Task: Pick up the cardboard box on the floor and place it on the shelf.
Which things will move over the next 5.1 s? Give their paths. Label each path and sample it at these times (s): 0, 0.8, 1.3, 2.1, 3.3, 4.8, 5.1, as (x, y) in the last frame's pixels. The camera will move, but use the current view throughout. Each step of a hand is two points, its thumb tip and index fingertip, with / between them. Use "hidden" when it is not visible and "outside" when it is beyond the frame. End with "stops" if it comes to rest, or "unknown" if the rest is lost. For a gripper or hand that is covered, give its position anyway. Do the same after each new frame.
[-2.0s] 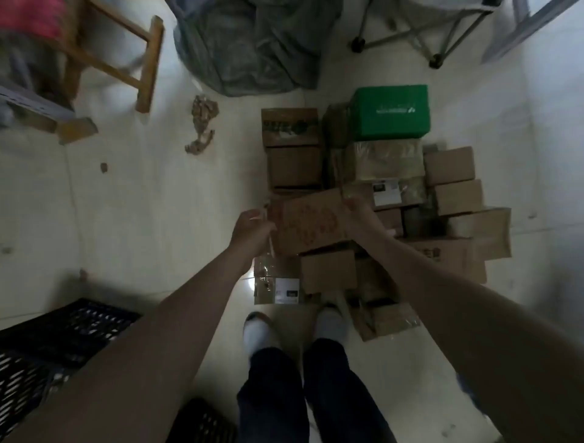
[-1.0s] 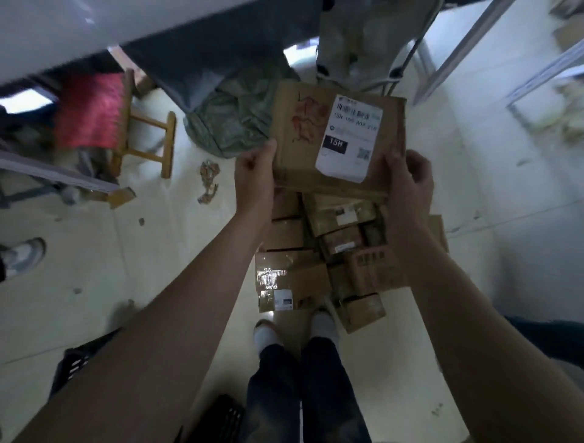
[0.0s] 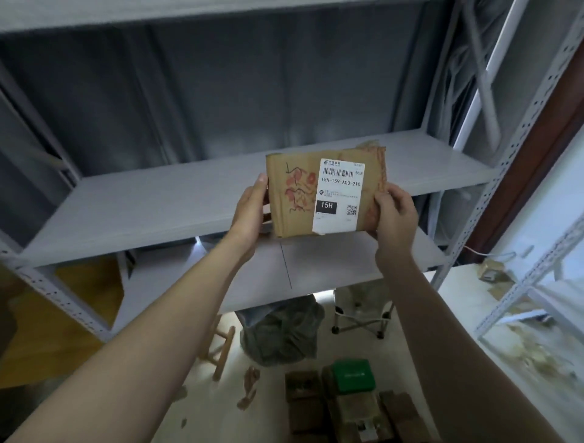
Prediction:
brown cardboard box with red print: (325, 192) (216, 156) (261, 203) (297, 256) (304, 245) stops
left hand: (263, 172)/(280, 185) (140, 101)/(141, 101) (205, 179)/(200, 174) (284, 250)/(282, 250) (277, 264)/(283, 270) outside outside/(399, 438)
right hand: (376, 193)/(380, 185) (243, 170)/(244, 185) (284, 228)/(266, 228) (311, 267)/(301, 267) (314, 274)/(307, 275) outside outside

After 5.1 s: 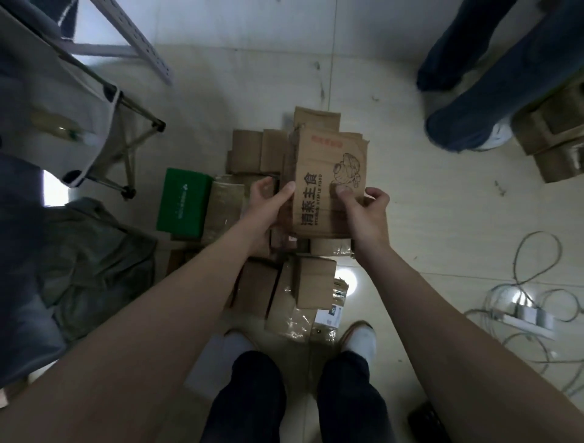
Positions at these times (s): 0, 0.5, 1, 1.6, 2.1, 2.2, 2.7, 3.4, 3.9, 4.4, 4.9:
left hand: (294, 184)/(274, 181) outside unknown

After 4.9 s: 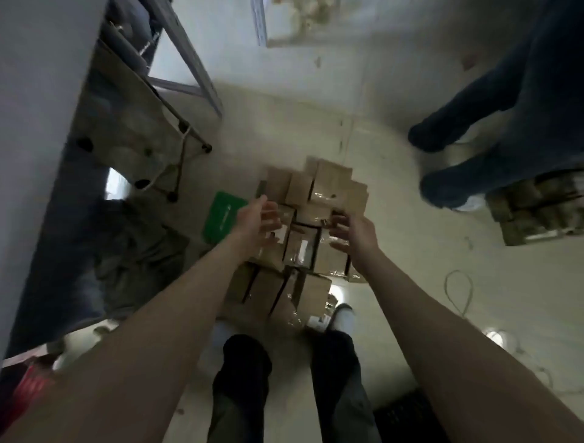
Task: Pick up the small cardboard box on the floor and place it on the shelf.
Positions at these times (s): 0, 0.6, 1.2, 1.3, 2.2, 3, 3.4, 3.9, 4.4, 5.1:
small cardboard box marked 3-2-1: (300, 247) (298, 248) (317, 233) (319, 221) outside hidden hidden hidden hidden hidden
left hand: (265, 200)/(278, 210) (292, 237)/(294, 244) (303, 231)/(308, 230) (300, 218)/(299, 217) unknown
right hand: (343, 214)/(333, 216) (308, 245)/(310, 245) (317, 236)/(332, 231) (324, 226)/(331, 223) outside unknown

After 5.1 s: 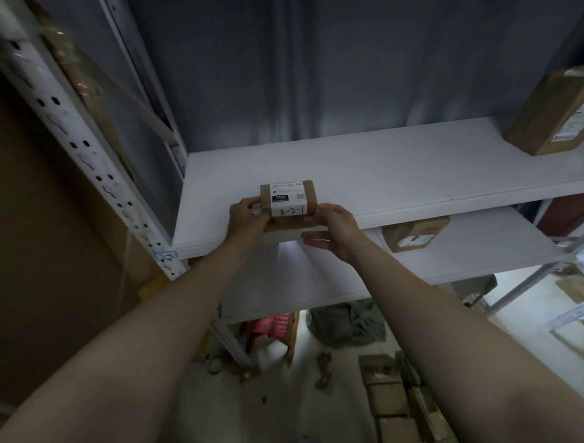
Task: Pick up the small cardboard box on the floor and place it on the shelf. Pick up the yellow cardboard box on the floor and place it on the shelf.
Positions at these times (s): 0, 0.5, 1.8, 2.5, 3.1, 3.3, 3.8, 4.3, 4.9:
small cardboard box marked 3-2-1: (288, 204) (221, 211) (204, 182) stops
yellow taped cardboard box: (448, 396) (448, 396) (448, 396) (448, 396) (448, 396) (448, 396) (470, 417) (572, 403) outside
left hand: (273, 211)/(262, 198) (195, 227)/(190, 218) (352, 191)/(357, 187) (551, 382)/(560, 385) (464, 392)/(460, 388) (460, 398)/(455, 391) (472, 401)/(471, 408) (571, 386)/(558, 394) outside
right hand: (317, 214)/(313, 211) (250, 214)/(246, 213) (398, 208)/(389, 208) outside (478, 418)/(476, 416) (464, 410)/(465, 412) (465, 409)/(479, 432) outside/(569, 413) outside

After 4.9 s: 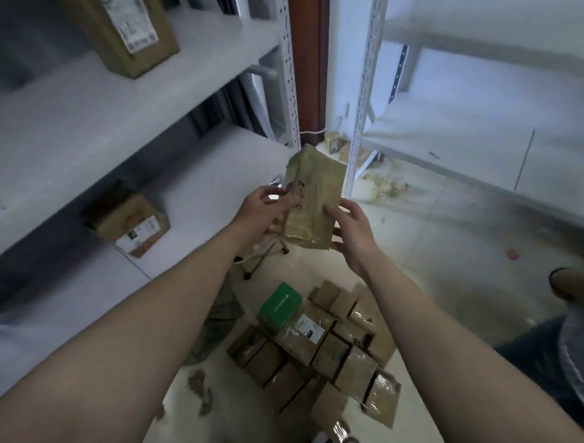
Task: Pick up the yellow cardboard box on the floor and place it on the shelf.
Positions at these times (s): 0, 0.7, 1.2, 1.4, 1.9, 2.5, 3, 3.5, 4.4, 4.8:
yellow taped cardboard box: (312, 197) outside outside outside outside (15, 82) outside outside stops
left hand: (299, 197)/(288, 194) outside outside outside outside outside outside (30, 251)/(37, 247) (251, 302)/(255, 297) (265, 291)/(265, 286)
right hand: (328, 206)/(329, 204) outside outside outside outside (32, 75)/(33, 94) (2, 87)/(3, 98) (135, 260)/(120, 257) (313, 317)/(304, 316) (302, 299)/(295, 300)

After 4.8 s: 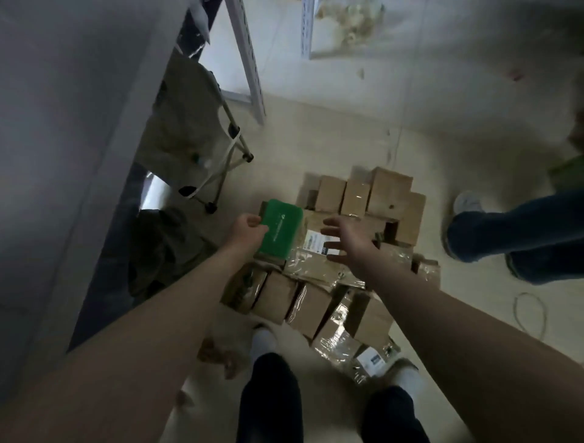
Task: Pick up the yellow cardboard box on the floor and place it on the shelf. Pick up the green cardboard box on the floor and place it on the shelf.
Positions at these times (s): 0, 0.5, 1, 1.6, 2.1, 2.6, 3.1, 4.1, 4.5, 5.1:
green cardboard box: (279, 228) (281, 229) (306, 214) (387, 146) hidden hidden hidden hidden hidden hidden
left hand: (264, 228)/(260, 221) (275, 234)/(265, 227) (287, 211)/(280, 211) (405, 164)/(355, 164) unknown
right hand: (331, 221)/(320, 226) (293, 232)/(298, 231) (302, 214)/(314, 213) (468, 148)/(441, 151) unknown

